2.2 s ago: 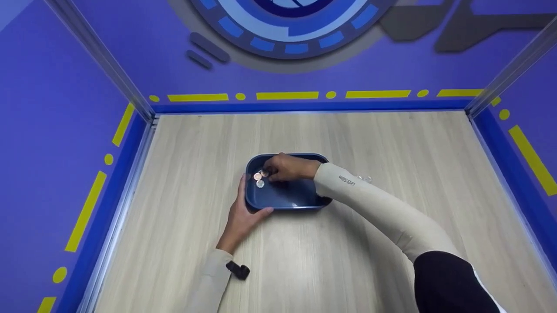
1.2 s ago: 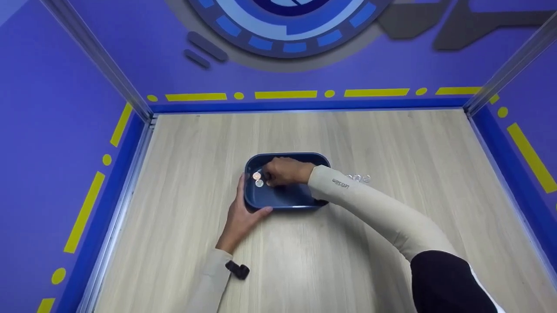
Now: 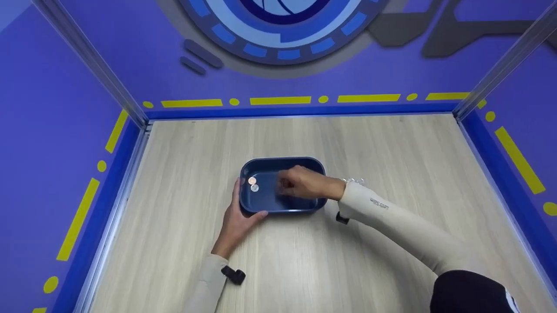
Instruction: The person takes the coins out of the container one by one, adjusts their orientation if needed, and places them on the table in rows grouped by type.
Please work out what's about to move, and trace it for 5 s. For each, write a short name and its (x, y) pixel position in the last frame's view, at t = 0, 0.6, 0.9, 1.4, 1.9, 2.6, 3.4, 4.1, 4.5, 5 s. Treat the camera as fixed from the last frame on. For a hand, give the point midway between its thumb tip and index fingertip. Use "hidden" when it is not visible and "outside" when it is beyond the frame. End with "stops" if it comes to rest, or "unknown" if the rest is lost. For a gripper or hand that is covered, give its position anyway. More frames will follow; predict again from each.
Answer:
copper coin: hidden (308, 186) (316, 182) (342, 179) (359, 186) (361, 189) (360, 190) hidden hidden hidden
right hand: (283, 193) (308, 188) (319, 186) (347, 181) (361, 189) (363, 192) (364, 191) (354, 183) (332, 176) (304, 177)

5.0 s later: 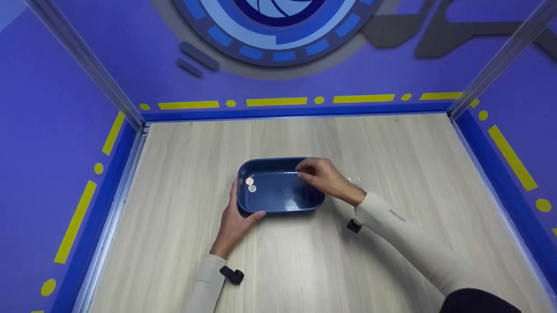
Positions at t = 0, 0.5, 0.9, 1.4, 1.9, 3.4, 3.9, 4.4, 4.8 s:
copper coin: (249, 181) (249, 181) (249, 181) (249, 181) (249, 181) (251, 182) (257, 188) (269, 186) (278, 185)
right hand: (301, 177) (286, 180) (277, 181) (267, 186) (265, 188) (256, 187) (261, 190) (271, 187) (282, 187)

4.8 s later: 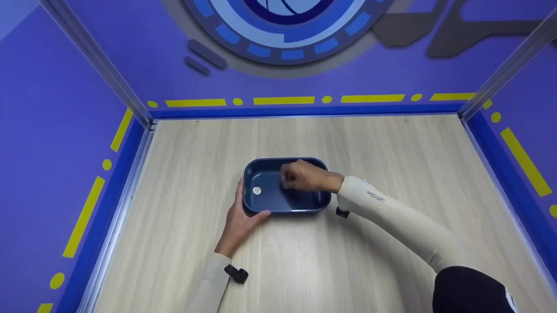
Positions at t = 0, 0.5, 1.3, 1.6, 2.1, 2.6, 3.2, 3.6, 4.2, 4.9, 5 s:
copper coin: (284, 185) (298, 183) (327, 175) (341, 174) (362, 182) (374, 189) (373, 190) (373, 190) hidden hidden hidden
right hand: (287, 187) (299, 186) (329, 178) (344, 176) (364, 183) (375, 190) (375, 192) (376, 193) (366, 185) (338, 181) (334, 181)

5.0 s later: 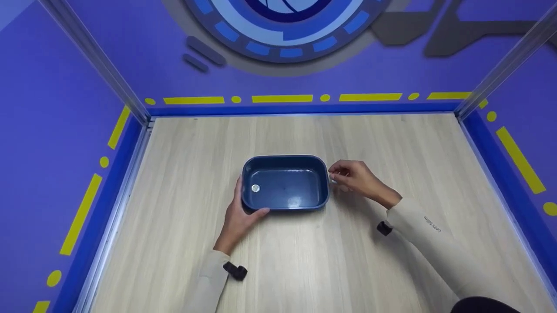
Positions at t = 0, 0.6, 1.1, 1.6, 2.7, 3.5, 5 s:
silver coin: (255, 188) (255, 188) (255, 188) (255, 188) (255, 188) (254, 187) (278, 181)
right hand: (332, 179) (312, 173) (298, 174) (284, 177) (263, 187) (258, 190) (278, 183)

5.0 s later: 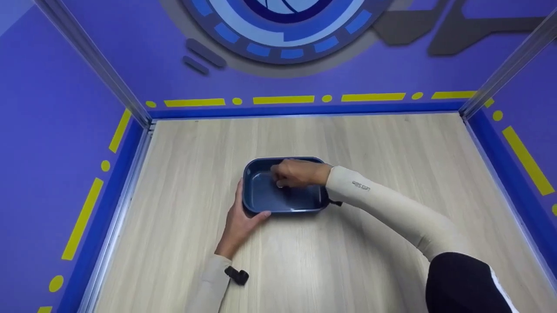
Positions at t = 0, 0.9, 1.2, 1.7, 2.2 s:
silver coin: (279, 184) (312, 175) (324, 170) (354, 174) (373, 182)
right hand: (280, 186) (313, 178) (327, 173) (357, 175) (376, 182)

